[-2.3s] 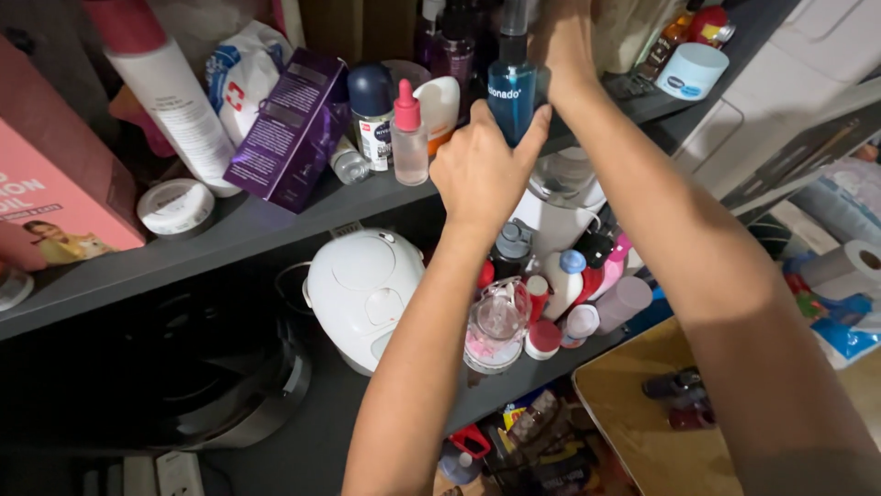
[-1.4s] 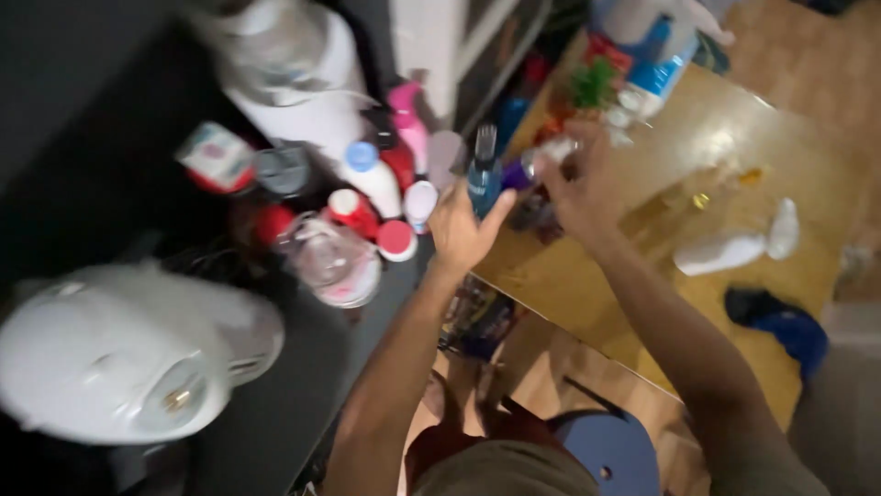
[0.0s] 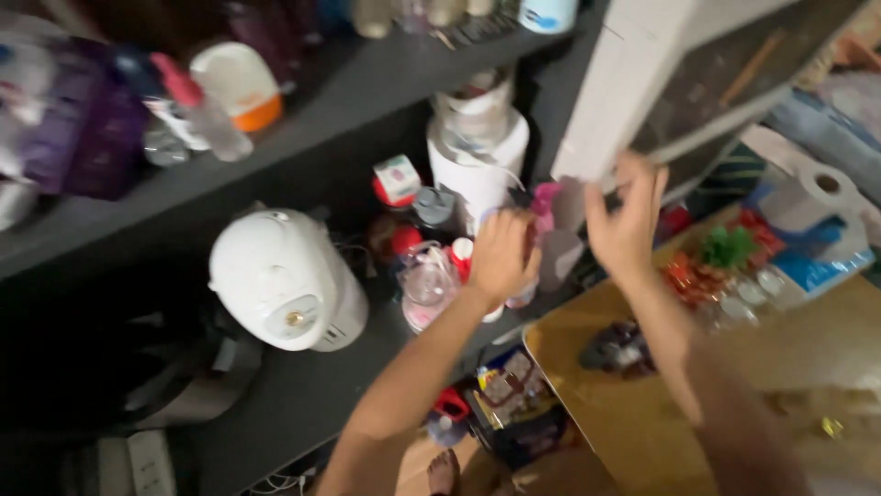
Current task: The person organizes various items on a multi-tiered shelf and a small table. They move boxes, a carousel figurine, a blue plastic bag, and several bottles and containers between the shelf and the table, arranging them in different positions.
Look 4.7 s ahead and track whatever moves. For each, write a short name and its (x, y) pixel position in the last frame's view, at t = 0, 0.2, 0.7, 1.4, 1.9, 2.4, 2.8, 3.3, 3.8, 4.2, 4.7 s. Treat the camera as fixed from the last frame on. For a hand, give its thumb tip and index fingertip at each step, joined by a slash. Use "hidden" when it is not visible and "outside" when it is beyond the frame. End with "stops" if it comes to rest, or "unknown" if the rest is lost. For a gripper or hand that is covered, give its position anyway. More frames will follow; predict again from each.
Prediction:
light blue Vaseline jar: (548, 11) (548, 11) (608, 28) (734, 331) (704, 369) (705, 353) (680, 331) stops
small red bottle: hidden hidden hidden (595, 267) (635, 270) (621, 285) (645, 303) stops
small amber bottle: outside outside outside outside outside outside outside outside outside outside (782, 273)
left hand: (535, 245)/(530, 215) (527, 170)/(530, 131) (553, 158)/(543, 103) (594, 282)/(573, 251) (611, 302)/(606, 267) (607, 292)/(624, 267) (624, 298)/(627, 280) (661, 161)/(664, 124) (489, 111)/(487, 90) (536, 115)/(537, 94) (740, 276)/(747, 259)
right hand: (590, 186)/(621, 155) (564, 64)/(635, 11) (587, 40)/(642, 6) (719, 329)/(760, 322) (688, 373)/(721, 364) (692, 360)/(718, 352) (708, 350)/(722, 332) (702, 108)/(717, 89) outside outside (748, 269)/(771, 258)

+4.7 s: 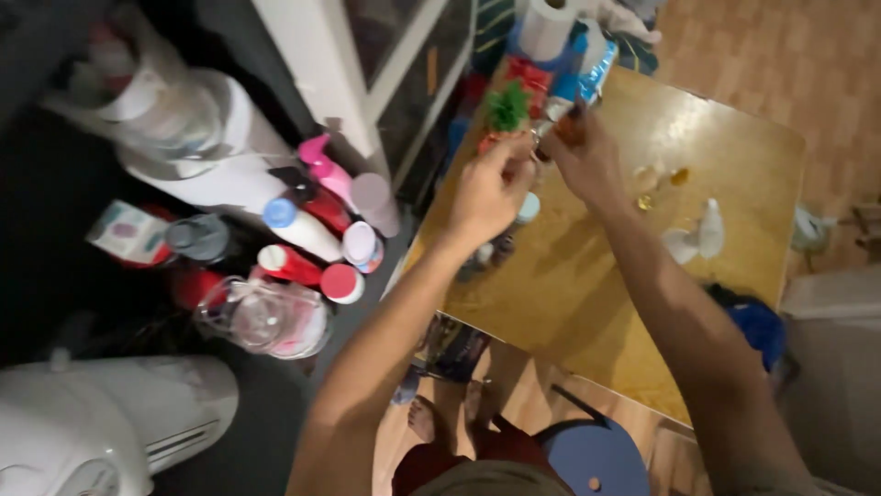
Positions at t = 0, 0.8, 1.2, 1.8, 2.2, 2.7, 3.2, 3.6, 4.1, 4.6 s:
small amber bottle: (570, 127) (548, 236) stops
flat card of black hairpins: hidden hidden hidden (44, 55) (65, 82) (186, 93) (576, 177) hidden hidden hidden
left hand: (528, 165)/(527, 142) (530, 197)/(527, 180) (269, 160)/(239, 124) (16, 166)/outside (21, 144)/outside (8, 151)/outside (531, 192)/(522, 156) (534, 189)/(525, 154) (58, 168)/outside outside
right hand: (541, 139)/(556, 116) (546, 215)/(562, 194) (419, 98)/(415, 66) (58, 70)/(33, 21) (115, 82)/(41, 58) (202, 85)/(202, 61) (581, 183)/(586, 175) (594, 173)/(626, 154) (85, 76)/(69, 36) outside

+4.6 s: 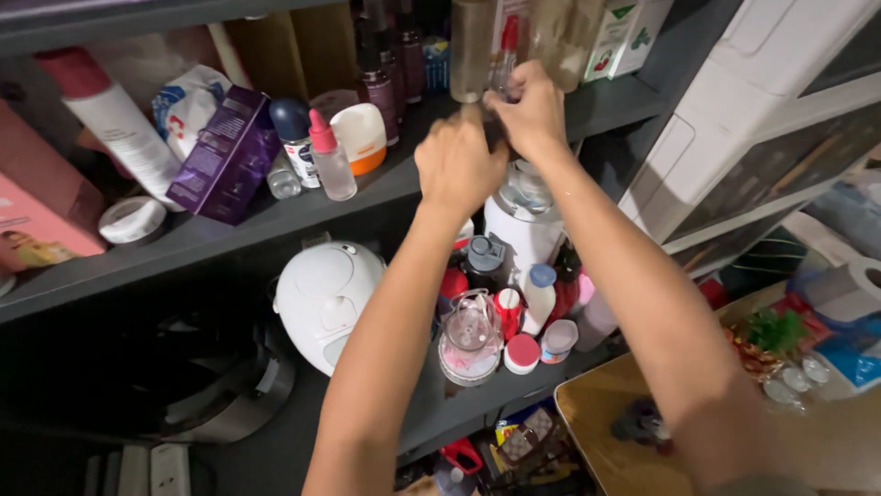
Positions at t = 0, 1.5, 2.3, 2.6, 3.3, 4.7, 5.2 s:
clear spray bottle with red cap: (507, 55) (847, 381) (818, 477) (793, 467) stops
beige pump bottle: (545, 33) (545, 33) (545, 33) (545, 33) (545, 33) (850, 293) (780, 409)
cream pump bottle: (578, 41) (578, 41) (578, 41) (578, 41) (578, 41) outside (855, 444)
left hand: (496, 143)/(472, 125) (766, 379)/(759, 358) (755, 446)/(751, 441) (796, 424)/(798, 420) (554, 140)/(545, 102) outside/(848, 270) (804, 430)/(786, 397)
right hand: (489, 94)/(516, 83) (816, 375)/(822, 376) (793, 476)/(812, 465) (874, 433)/outside (585, 65)/(596, 42) outside (866, 455)/outside

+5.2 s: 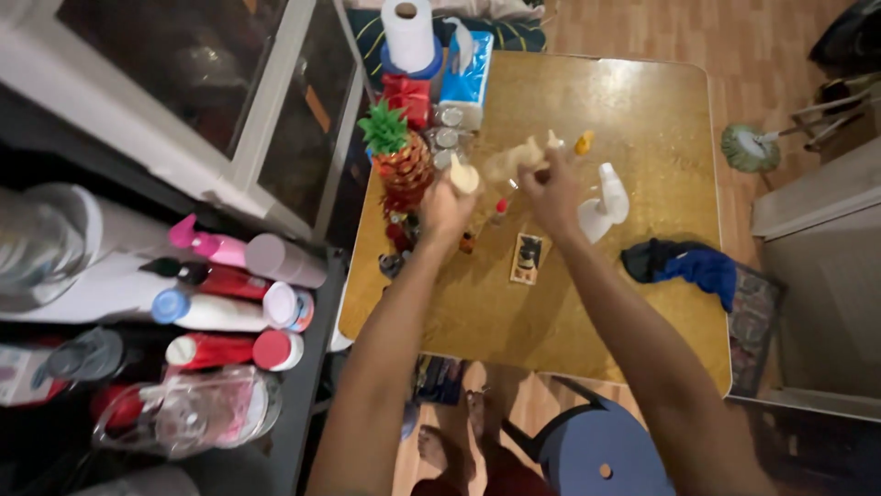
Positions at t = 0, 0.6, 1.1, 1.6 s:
beige pump bottle: (460, 183) (481, 204) hidden hidden
cream pump bottle: (516, 160) (501, 192) hidden hidden
left hand: (482, 185)/(460, 167) (490, 213)/(470, 185) (391, 185)/(294, 119) outside
right hand: (520, 168)/(537, 154) (502, 197)/(510, 181) (423, 102)/(433, 53) outside

